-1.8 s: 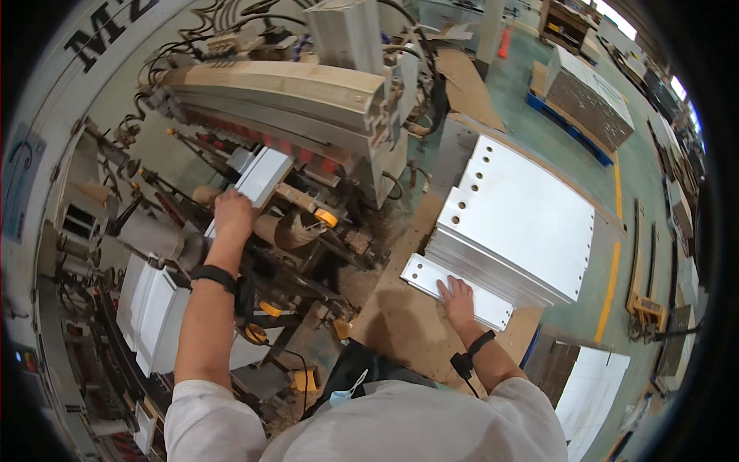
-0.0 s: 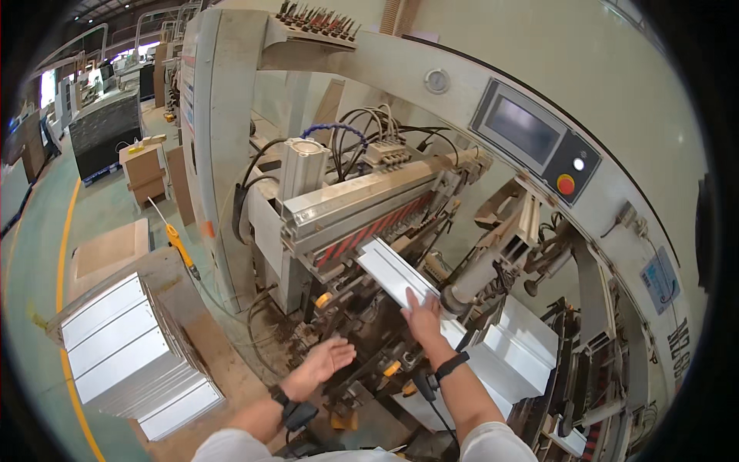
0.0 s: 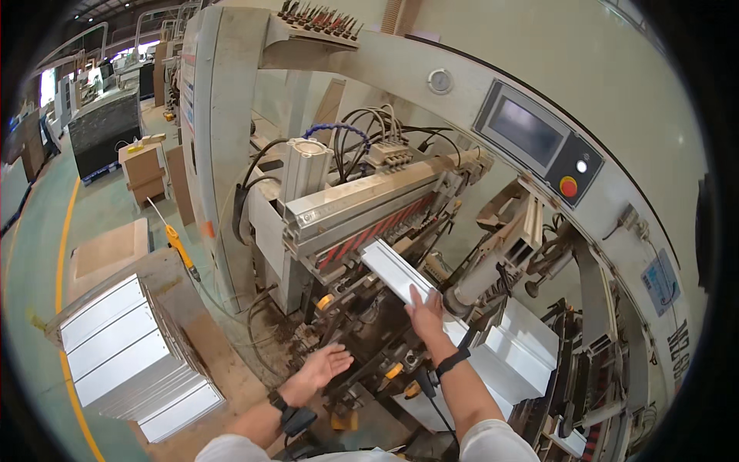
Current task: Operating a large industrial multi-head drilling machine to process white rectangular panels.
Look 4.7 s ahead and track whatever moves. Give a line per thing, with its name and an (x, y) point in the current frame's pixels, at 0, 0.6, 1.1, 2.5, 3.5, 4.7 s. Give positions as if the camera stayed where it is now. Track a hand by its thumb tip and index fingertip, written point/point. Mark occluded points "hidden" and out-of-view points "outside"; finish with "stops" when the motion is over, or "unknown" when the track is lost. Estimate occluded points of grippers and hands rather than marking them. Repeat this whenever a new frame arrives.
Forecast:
white rectangular panel: hidden (375, 305) (269, 406) hidden hidden hidden
white rectangular panel: (413, 291) (387, 283) (399, 271) (417, 291) stops
white rectangular panel: hidden hidden hidden (483, 392) outside (568, 431)
left hand: (333, 343)/(342, 347) (396, 316)/(394, 313) (275, 419)/(284, 417) (332, 418)/(327, 419) outside/(521, 452) (554, 442)/(568, 421)
right hand: (408, 308)/(414, 287) (387, 301)/(390, 272) (404, 288)/(408, 260) (486, 420)/(489, 409) outside (554, 445)/(551, 442)

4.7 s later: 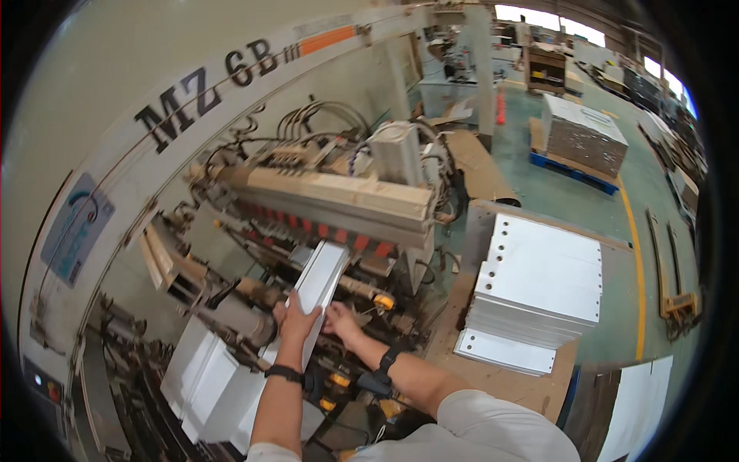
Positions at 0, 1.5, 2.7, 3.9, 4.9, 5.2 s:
white rectangular panel: (323, 303) (508, 356) hidden hidden hidden hidden
white rectangular panel: hidden hidden (250, 439) outside outside outside
left hand: (325, 309)/(298, 288) (315, 299)/(307, 299) (256, 453)/(254, 451) outside outside outside
right hand: (331, 305)/(329, 304) (500, 370)/(496, 355) (317, 454)/(287, 446) outside outside outside

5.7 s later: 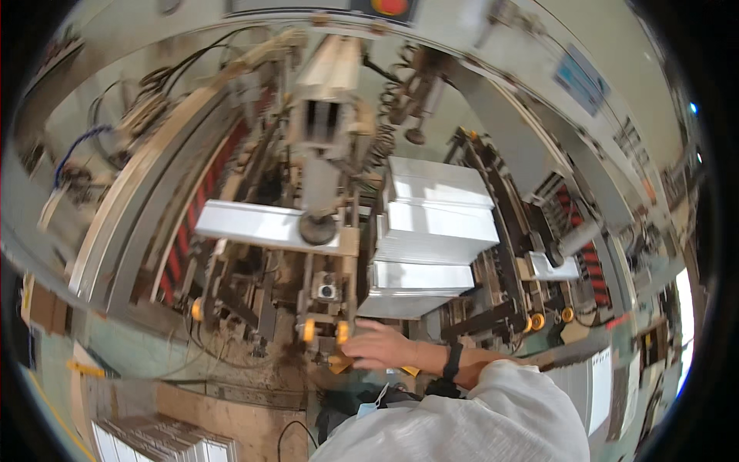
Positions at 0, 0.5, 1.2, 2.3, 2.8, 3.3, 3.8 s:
white rectangular panel: (554, 267) (554, 267) (554, 267) (558, 293) (557, 401) (552, 409) (542, 406)
white rectangular panel: (421, 276) (424, 277) (554, 321) (560, 273) stops
left hand: outside/(241, 461) (272, 418)/(282, 421) (511, 331)/(532, 303) (547, 289)/(547, 263) (536, 277)/(544, 253) (546, 271)/(547, 263) (558, 312)/(565, 304)
right hand: (353, 364)/(354, 353) (456, 292)/(455, 274) (568, 312)/(557, 315) (544, 297)/(534, 295) (533, 414)/(532, 407) (526, 418)/(533, 407) (519, 421)/(532, 409)

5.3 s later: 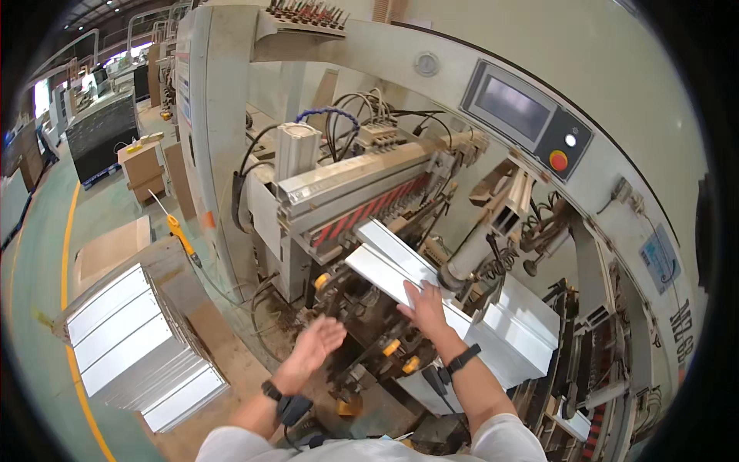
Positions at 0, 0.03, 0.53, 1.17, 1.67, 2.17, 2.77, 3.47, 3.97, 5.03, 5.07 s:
white rectangular panel: (401, 254) (401, 254) (365, 300) (309, 365) (190, 418) (178, 405) hidden hidden hidden hidden hidden
white rectangular panel: (573, 422) (573, 422) (573, 422) (573, 422) (573, 422) (573, 422) (573, 422) (573, 422) hidden outside outside
white rectangular panel: (404, 290) (406, 286) (398, 249) (396, 252) (400, 248) (400, 260) stops
white rectangular panel: hidden hidden hidden hidden hidden (456, 360) (470, 376) (535, 450) (571, 418) stops
left hand: (319, 317)/(333, 322) (316, 325)/(328, 330) (330, 334)/(337, 336) (310, 375)/(316, 373) (201, 421)/(204, 417) (185, 410)/(192, 414) (280, 409)/(283, 412) (490, 453)/(518, 434) (559, 423)/(570, 409) stops
right hand: (404, 308)/(410, 283) (403, 301)/(409, 277) (394, 268)/(401, 241) (393, 272)/(400, 246) (403, 263)/(404, 236) (357, 374)/(362, 372) (480, 404)/(490, 390) (550, 455)/(545, 448) outside outside outside

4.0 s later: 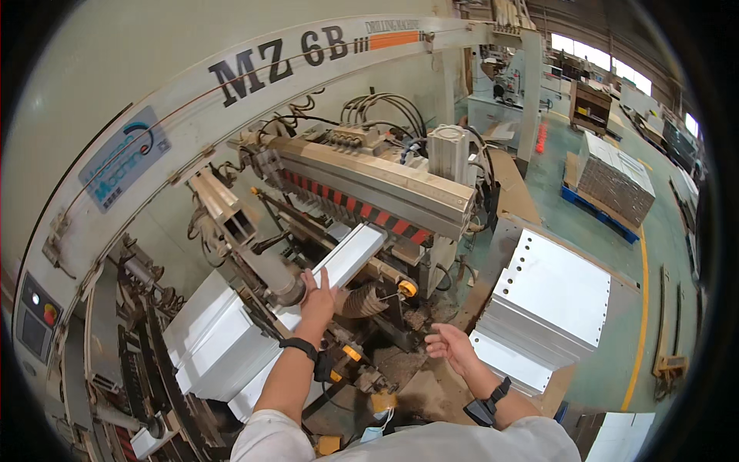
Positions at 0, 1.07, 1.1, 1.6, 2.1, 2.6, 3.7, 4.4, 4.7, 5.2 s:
white rectangular panel: hidden (465, 349) (470, 357) (508, 363) stops
white rectangular panel: (151, 438) (151, 438) (151, 438) (151, 438) (151, 438) (151, 438) (151, 438) outside outside outside
white rectangular panel: (335, 271) (340, 265) (343, 262) (340, 257) (334, 275) stops
white rectangular panel: hidden hidden hidden hidden (273, 375) (266, 388) (166, 459) (162, 455) (153, 435) (152, 420)
left hand: (338, 290)/(324, 269) (342, 285)/(331, 263) (343, 284)/(332, 262) (341, 272)/(333, 265) (362, 286)/(354, 272) (264, 419)/(239, 407) outside outside outside outside
right hand: (444, 326)/(433, 326) (473, 356)/(471, 351) (478, 365)/(477, 358) (502, 376)/(499, 363) (504, 373)/(503, 355) (449, 403)/(443, 394) (182, 461)/(162, 453) (171, 461)/(152, 446) (168, 443)/(149, 430) (162, 425)/(141, 415)

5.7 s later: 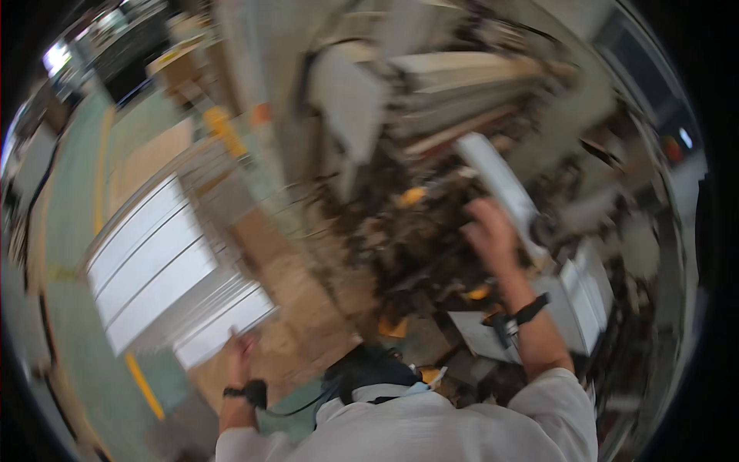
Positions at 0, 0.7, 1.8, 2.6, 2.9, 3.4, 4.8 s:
white rectangular panel: (588, 406) (588, 406) (588, 406) (574, 426) outside outside outside
white rectangular panel: hidden (516, 327) (584, 420) (590, 413) (588, 410) (592, 413) (588, 405)
left hand: (230, 336)/(243, 336) (332, 342)/(335, 351) (567, 414)/(585, 403) (571, 413)/(590, 396) (571, 403)/(589, 390) (581, 404)/(590, 402) (485, 304)/(501, 293)
right hand: (467, 234)/(473, 215) (507, 343)/(524, 326) (557, 455)/(562, 452) (564, 422)/(561, 416) outside outside (464, 459)/(468, 454)

